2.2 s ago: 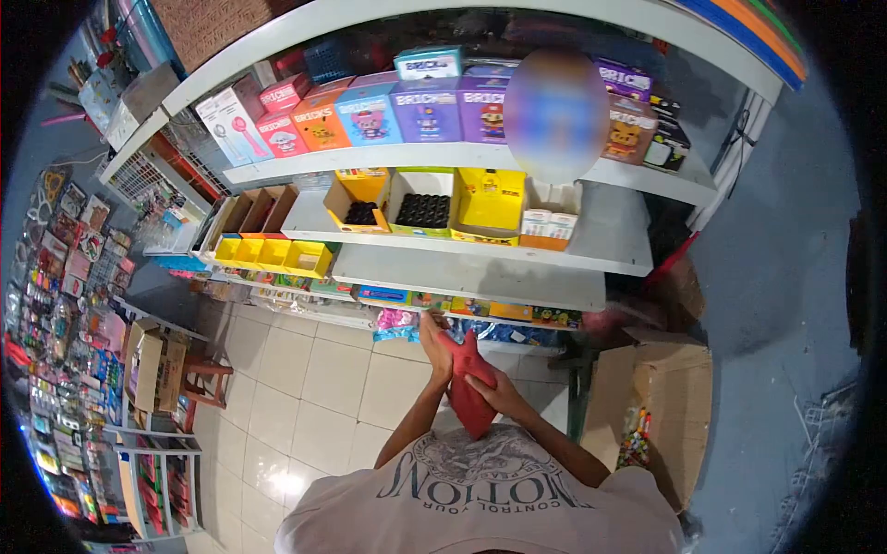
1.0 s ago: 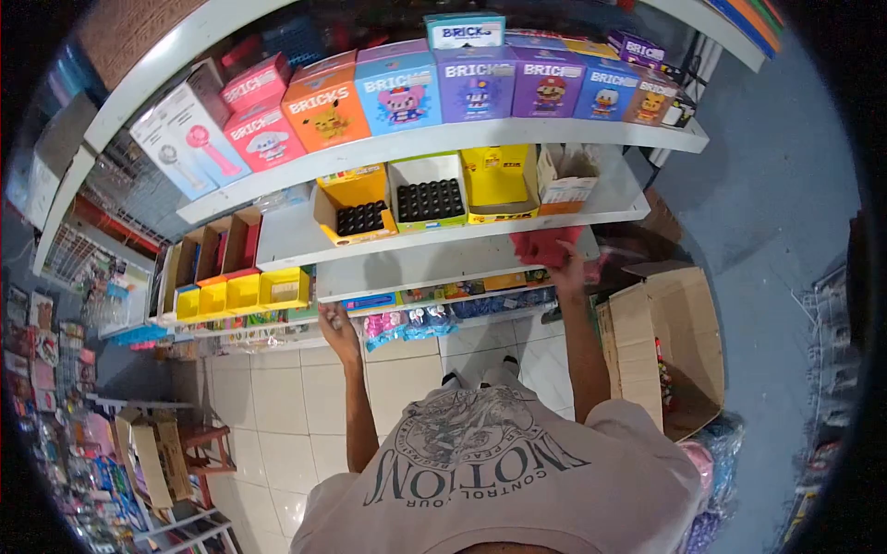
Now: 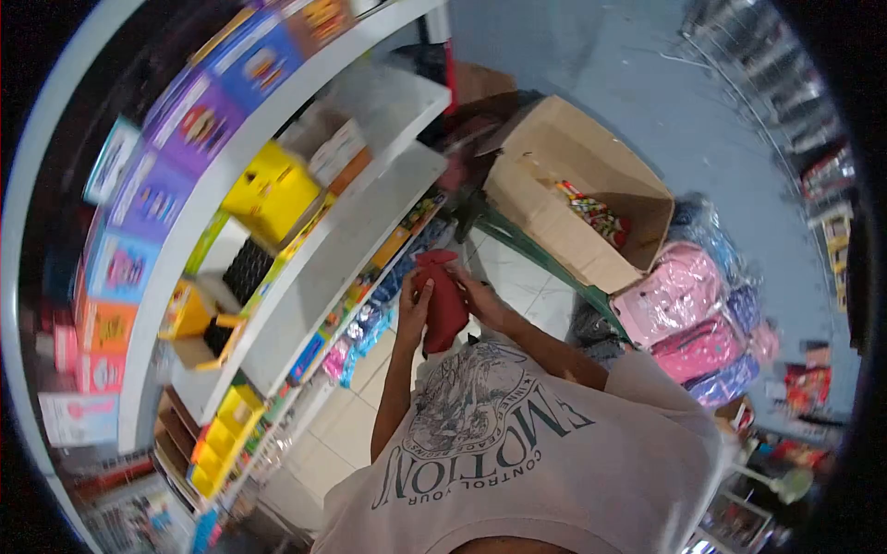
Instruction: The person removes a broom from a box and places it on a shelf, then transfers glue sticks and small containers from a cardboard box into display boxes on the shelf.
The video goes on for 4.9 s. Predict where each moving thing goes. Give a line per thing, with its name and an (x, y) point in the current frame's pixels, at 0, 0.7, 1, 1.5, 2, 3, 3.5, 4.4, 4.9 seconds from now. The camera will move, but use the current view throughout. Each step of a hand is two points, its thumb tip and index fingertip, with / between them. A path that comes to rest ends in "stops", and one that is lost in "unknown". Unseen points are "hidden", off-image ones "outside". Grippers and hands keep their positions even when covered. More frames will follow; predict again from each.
red cloth: (442, 301) (627, 243) (609, 257) stops
small clear container of white glue sticks: hidden (565, 201) (565, 201) (565, 201) (546, 205) (569, 180) (571, 167) (596, 140) (590, 142)
left hand: (429, 282)/(423, 268) (596, 236)/(596, 224) (592, 243)/(589, 237) (553, 216)/(555, 206) (549, 219)/(552, 211) (570, 213)/(545, 164) (563, 197)/(554, 147) (593, 169)/(590, 125) (588, 171)/(580, 124)
right hand: (454, 273)/(439, 269) (654, 224)/(658, 215) (615, 247)/(624, 229) (587, 218)/(586, 214) (539, 224)/(556, 208) (582, 204)/(580, 164) (575, 179)/(582, 152) (598, 147)/(606, 126) (584, 155)/(591, 131)

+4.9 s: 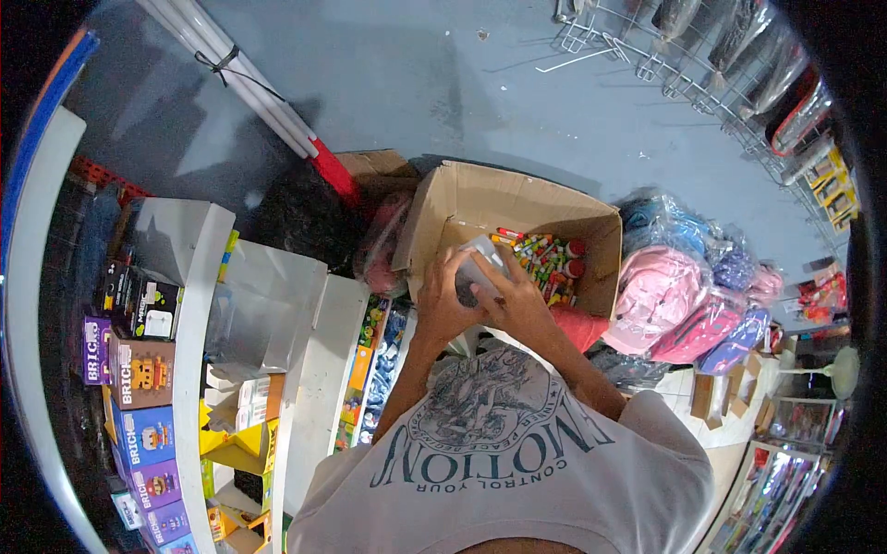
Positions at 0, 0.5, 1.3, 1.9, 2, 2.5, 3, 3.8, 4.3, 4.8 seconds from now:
small clear container of white glue sticks: (480, 271) (449, 316) (371, 546) outside outside outside stops
left hand: (492, 298)/(463, 248) (459, 344)/(421, 297) (392, 548)/(349, 550) outside outside outside outside outside (409, 537)/(418, 532) (439, 524)/(444, 519)
right hand: (477, 292)/(477, 255) (467, 325)/(448, 303) (399, 544)/(366, 542) (414, 552)/(398, 551) (419, 548)/(405, 547) (426, 545)/(414, 542) (439, 536)/(428, 533) (447, 519)/(436, 514) (535, 447)/(540, 444) (532, 450)/(533, 450)

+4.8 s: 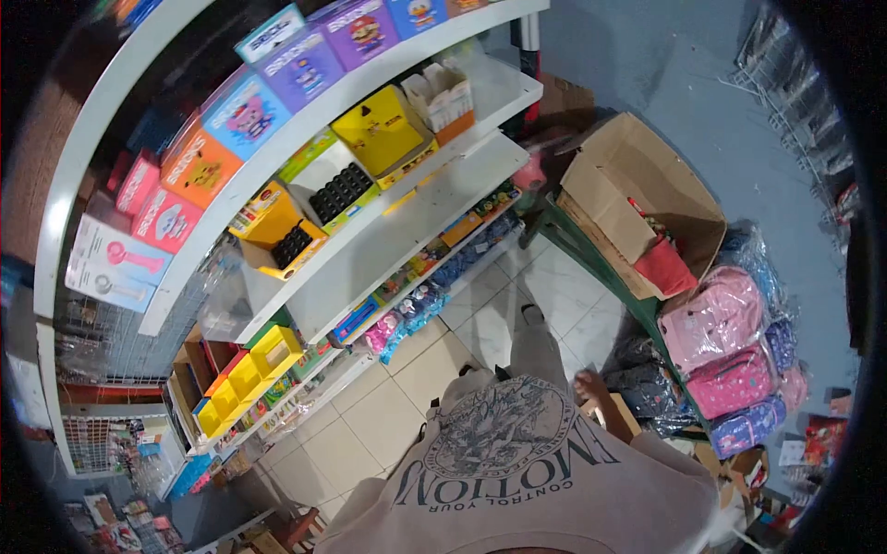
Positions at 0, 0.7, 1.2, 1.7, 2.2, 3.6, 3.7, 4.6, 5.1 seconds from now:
clear container of yellow glue sticks: hidden (599, 183) (599, 183) (593, 182) (597, 186) (669, 136) (672, 141) (563, 290) (550, 333)
left hand: (432, 417)/(438, 417) (485, 332)/(489, 324) (495, 321)/(490, 319) (507, 396)/(500, 398) (507, 345)/(498, 342) (637, 202)/(606, 142) (636, 207)/(607, 143) (548, 303)/(510, 259) (528, 321)/(482, 275)
right hand: (575, 381)/(574, 383) (662, 237)/(660, 232) (611, 212)/(613, 201) (591, 197)/(588, 186) (595, 198)/(589, 189) (667, 177)/(669, 146) (660, 186)/(659, 149) (561, 235)/(549, 206) (553, 287)/(527, 258)

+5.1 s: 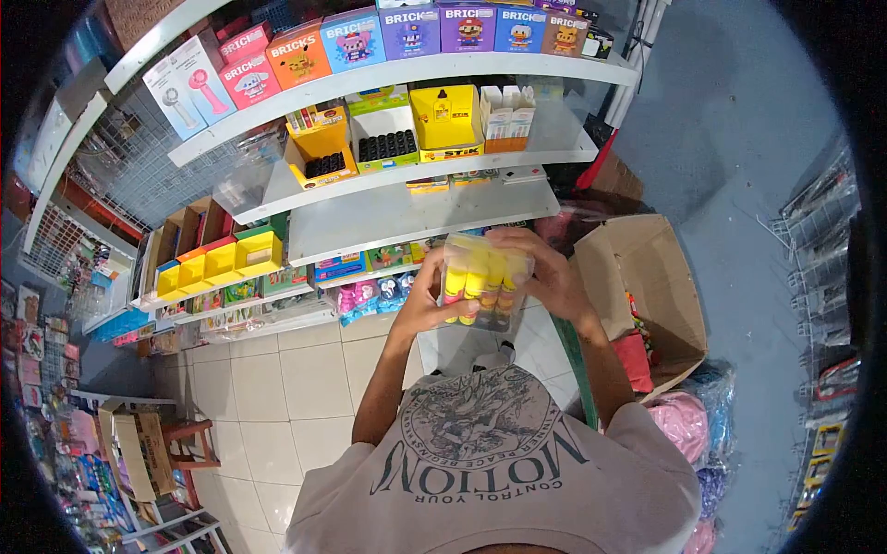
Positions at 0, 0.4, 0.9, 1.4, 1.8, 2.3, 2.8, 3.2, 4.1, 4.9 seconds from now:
clear container of yellow glue sticks: (482, 283) (463, 289) (452, 307) (427, 319) (411, 333) (416, 331) (378, 341) (328, 332) (240, 189) (247, 171)
left hand: (477, 307)/(460, 249) (462, 311)/(441, 255) (450, 326)/(426, 269) (427, 335)/(379, 270) (411, 343)/(384, 297) (410, 339)/(390, 306) (380, 352)/(355, 323) (337, 362)/(305, 301) (235, 217)/(230, 170) (244, 197)/(240, 154)
right hand: (510, 280)/(499, 243) (485, 281)/(474, 254) (469, 299)/(457, 276) (445, 332)/(426, 298) (425, 339)/(404, 312) (433, 339)/(419, 307) (394, 351)/(384, 295) (351, 354)/(332, 297) (319, 178)/(316, 160) (335, 176)/(337, 170)

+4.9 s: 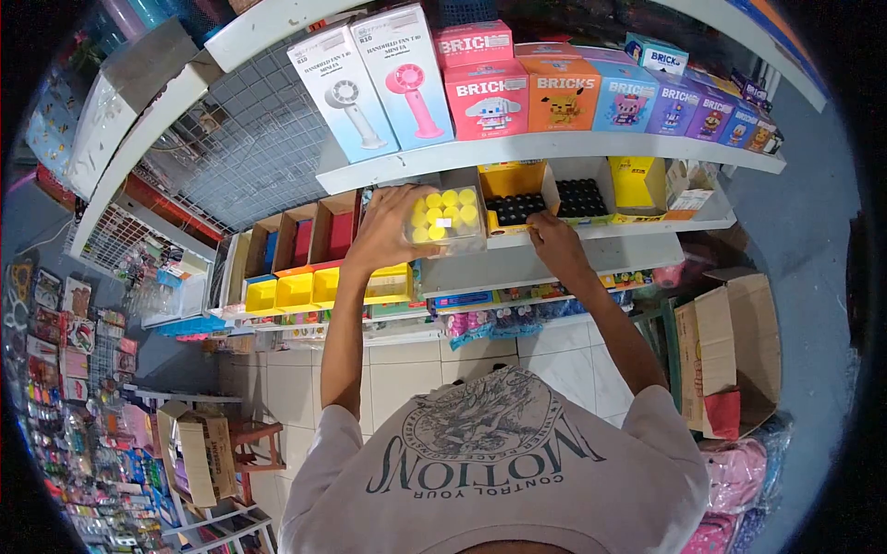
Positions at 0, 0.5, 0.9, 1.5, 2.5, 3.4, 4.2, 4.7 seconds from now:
left hand: (440, 251)/(434, 193) (444, 249)/(436, 191) (446, 247)/(444, 191) (428, 251)/(414, 177) (404, 260)/(385, 201) (406, 259)/(393, 214) (411, 258)/(388, 213) (412, 256)/(399, 222)
right hand: (533, 231)/(533, 223) (532, 232)/(531, 224) (531, 233)/(532, 224) (487, 243)/(479, 208) (455, 233)/(430, 184) (454, 231)/(430, 183) (528, 188)/(540, 161) (550, 194)/(556, 181)

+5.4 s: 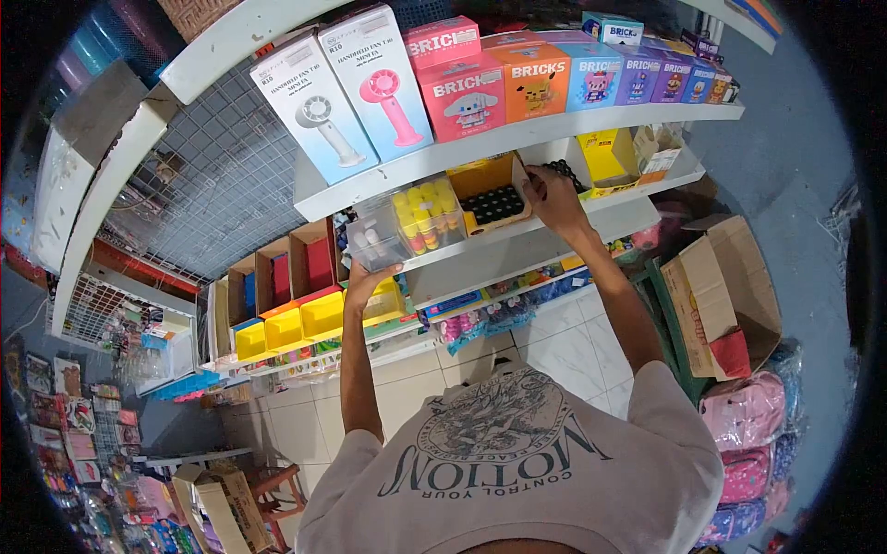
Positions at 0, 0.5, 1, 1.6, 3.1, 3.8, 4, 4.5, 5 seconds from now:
left hand: (401, 268)/(382, 239) (388, 290)/(343, 259) (416, 351)/(394, 337) (533, 258)/(532, 231) (530, 220)/(528, 213) (536, 231)/(529, 209) (495, 268)/(464, 254) (406, 263)/(361, 244) (412, 261)/(363, 245)
right hand: (528, 185)/(527, 172) (567, 172)/(560, 169) (538, 174)/(540, 192) (551, 205)/(548, 194) (555, 213)/(547, 204) (561, 216)/(554, 192) (565, 223)/(564, 195) (447, 224)/(419, 194) (457, 227)/(419, 190)

